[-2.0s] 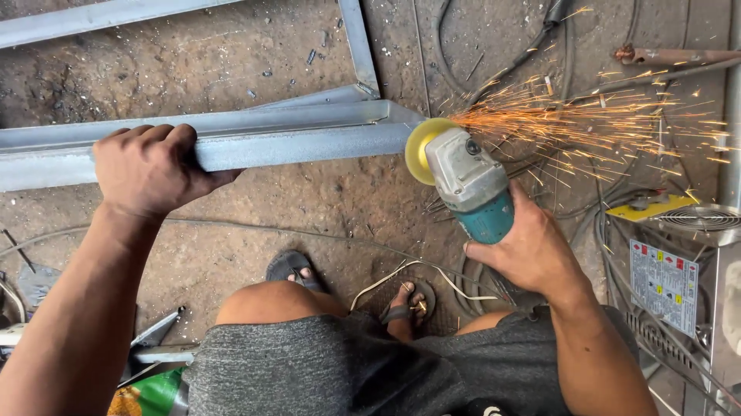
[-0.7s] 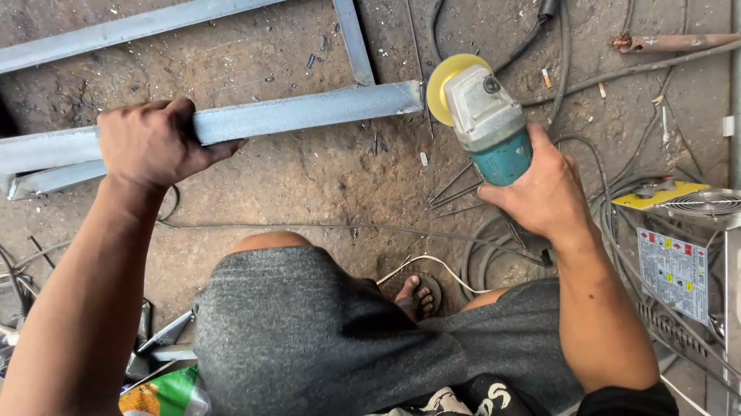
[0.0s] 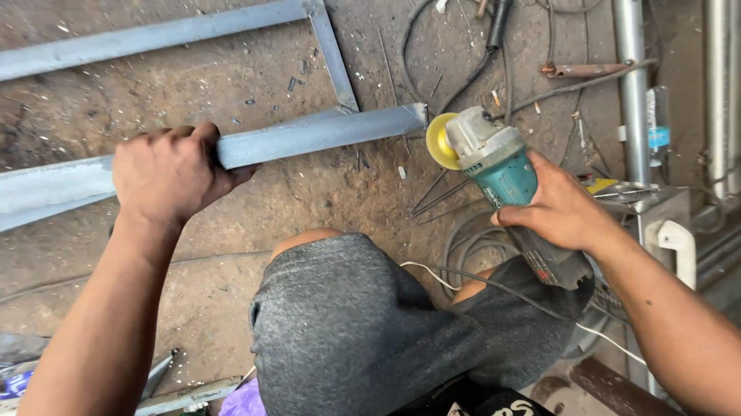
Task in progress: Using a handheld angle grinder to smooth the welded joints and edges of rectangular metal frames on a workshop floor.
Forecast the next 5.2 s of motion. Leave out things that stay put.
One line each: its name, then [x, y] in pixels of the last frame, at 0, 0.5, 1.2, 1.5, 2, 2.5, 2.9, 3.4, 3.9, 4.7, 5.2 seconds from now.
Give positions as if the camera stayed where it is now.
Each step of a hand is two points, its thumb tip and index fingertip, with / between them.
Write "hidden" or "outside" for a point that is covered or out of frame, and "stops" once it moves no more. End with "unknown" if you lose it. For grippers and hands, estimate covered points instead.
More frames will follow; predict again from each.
left hand: [257, 158]/[197, 150] [256, 160]/[207, 147] [257, 163]/[209, 151] [257, 163]/[213, 150] [258, 161]/[214, 154] [261, 165]/[206, 157] [261, 163]/[207, 159] [257, 157]/[213, 156] [258, 162]/[206, 156] [258, 164]/[200, 153] [247, 155]/[205, 165]
right hand: [504, 221]/[500, 168] [486, 210]/[489, 172] [493, 215]/[494, 181] [493, 216]/[495, 179] [496, 213]/[500, 182] [492, 214]/[499, 184] [485, 219]/[489, 179] [480, 215]/[489, 181] [484, 219]/[492, 185] [488, 229]/[492, 197] [483, 224]/[488, 189]

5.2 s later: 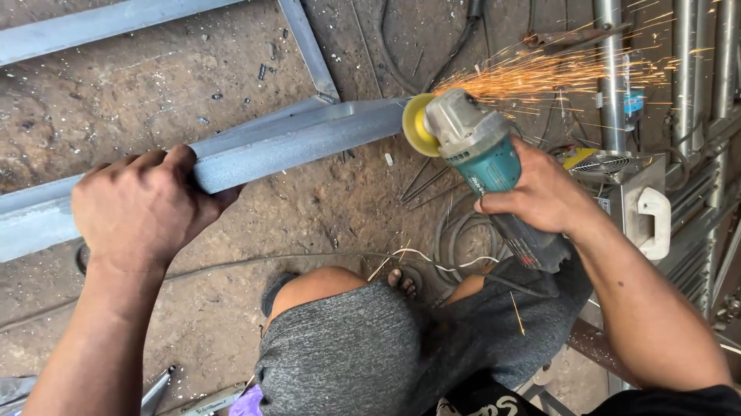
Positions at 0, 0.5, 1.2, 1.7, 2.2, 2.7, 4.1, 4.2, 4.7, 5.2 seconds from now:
left hand: [221, 158]/[172, 174] [232, 166]/[168, 170] [240, 166]/[169, 167] [233, 166]/[166, 165] [225, 160]/[160, 161] [214, 159]/[163, 169] [203, 159]/[146, 164] [208, 159]/[144, 164] [205, 188]/[126, 160] [204, 178]/[152, 160]
right hand: [485, 209]/[487, 171] [494, 215]/[485, 173] [500, 216]/[488, 172] [501, 220]/[494, 182] [496, 227]/[489, 183] [490, 226]/[485, 183] [482, 221]/[479, 177] [475, 215]/[475, 174] [473, 197]/[450, 181] [460, 196]/[446, 192]

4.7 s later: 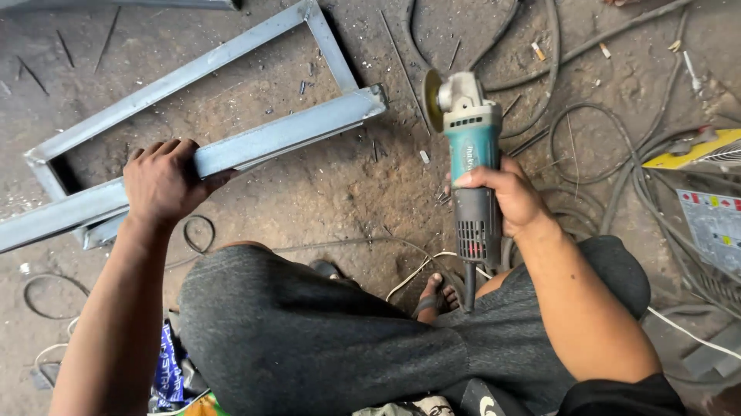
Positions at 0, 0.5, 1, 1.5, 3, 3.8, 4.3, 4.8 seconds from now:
left hand: [237, 176]/[192, 159] [248, 171]/[211, 159] [248, 176]/[209, 164] [257, 175]/[205, 166] [261, 173]/[211, 170] [256, 169]/[204, 163] stops
right hand: [471, 181]/[455, 164] [444, 179]/[444, 177] [438, 179]/[436, 178] [443, 182]/[444, 175] [433, 167]/[433, 159] [430, 174]/[430, 165] stops

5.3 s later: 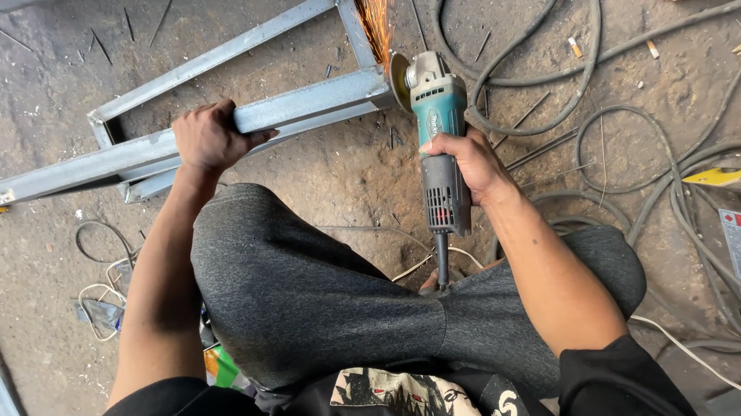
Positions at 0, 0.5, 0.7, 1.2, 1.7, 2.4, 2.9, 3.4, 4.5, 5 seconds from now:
left hand: [276, 135]/[232, 126] [276, 137]/[233, 129] [274, 136]/[232, 129] [276, 136]/[235, 128] [277, 136]/[235, 127] [277, 129]/[234, 123] [273, 96]/[228, 86] [283, 91]/[242, 76] stops
right hand: [420, 152]/[429, 144] [417, 146]/[425, 140] [418, 149]/[425, 143] [417, 141]/[424, 134] [417, 139]/[425, 131] [418, 138]/[425, 132] [413, 143]/[428, 114] [417, 140]/[430, 83] [418, 131]/[429, 69] [416, 134]/[424, 78]

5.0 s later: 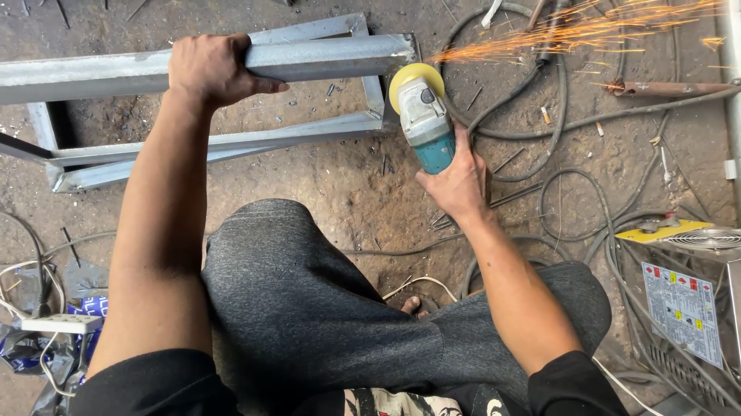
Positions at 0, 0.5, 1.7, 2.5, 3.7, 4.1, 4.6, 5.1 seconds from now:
left hand: [286, 92]/[235, 67] [283, 96]/[235, 70] [214, 115]/[218, 97] [227, 53]/[232, 39] [260, 126]/[218, 116] [254, 121]/[197, 120] [274, 162]/[229, 144] [270, 169]/[236, 151]
right hand: [424, 169]/[446, 121] [425, 166]/[449, 118] [530, 150]/[526, 135] [519, 204]/[515, 180] [485, 213]/[508, 180] [484, 205]/[505, 162] [464, 206]/[484, 159] [445, 215]/[473, 170]

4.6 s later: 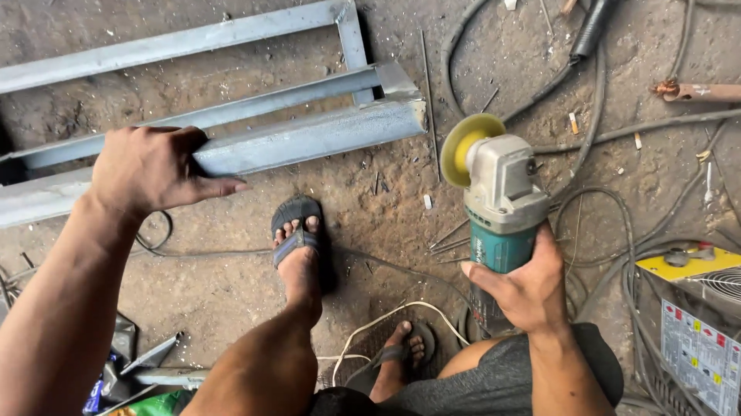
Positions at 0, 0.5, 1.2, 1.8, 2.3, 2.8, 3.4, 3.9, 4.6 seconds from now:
left hand: [241, 191]/[183, 165] [239, 188]/[196, 167] [232, 190]/[195, 160] [237, 195]/[196, 172] [238, 199]/[197, 174] [234, 197]/[199, 172] [234, 199]/[199, 171] [233, 199]/[196, 173] [233, 195]/[193, 171]
right hand: [469, 268]/[499, 211] [445, 269]/[484, 215] [444, 271]/[473, 217] [438, 274]/[472, 222] [440, 275]/[478, 222] [433, 284]/[466, 231] [433, 280]/[463, 231] [435, 280]/[464, 232] [432, 276]/[465, 226]

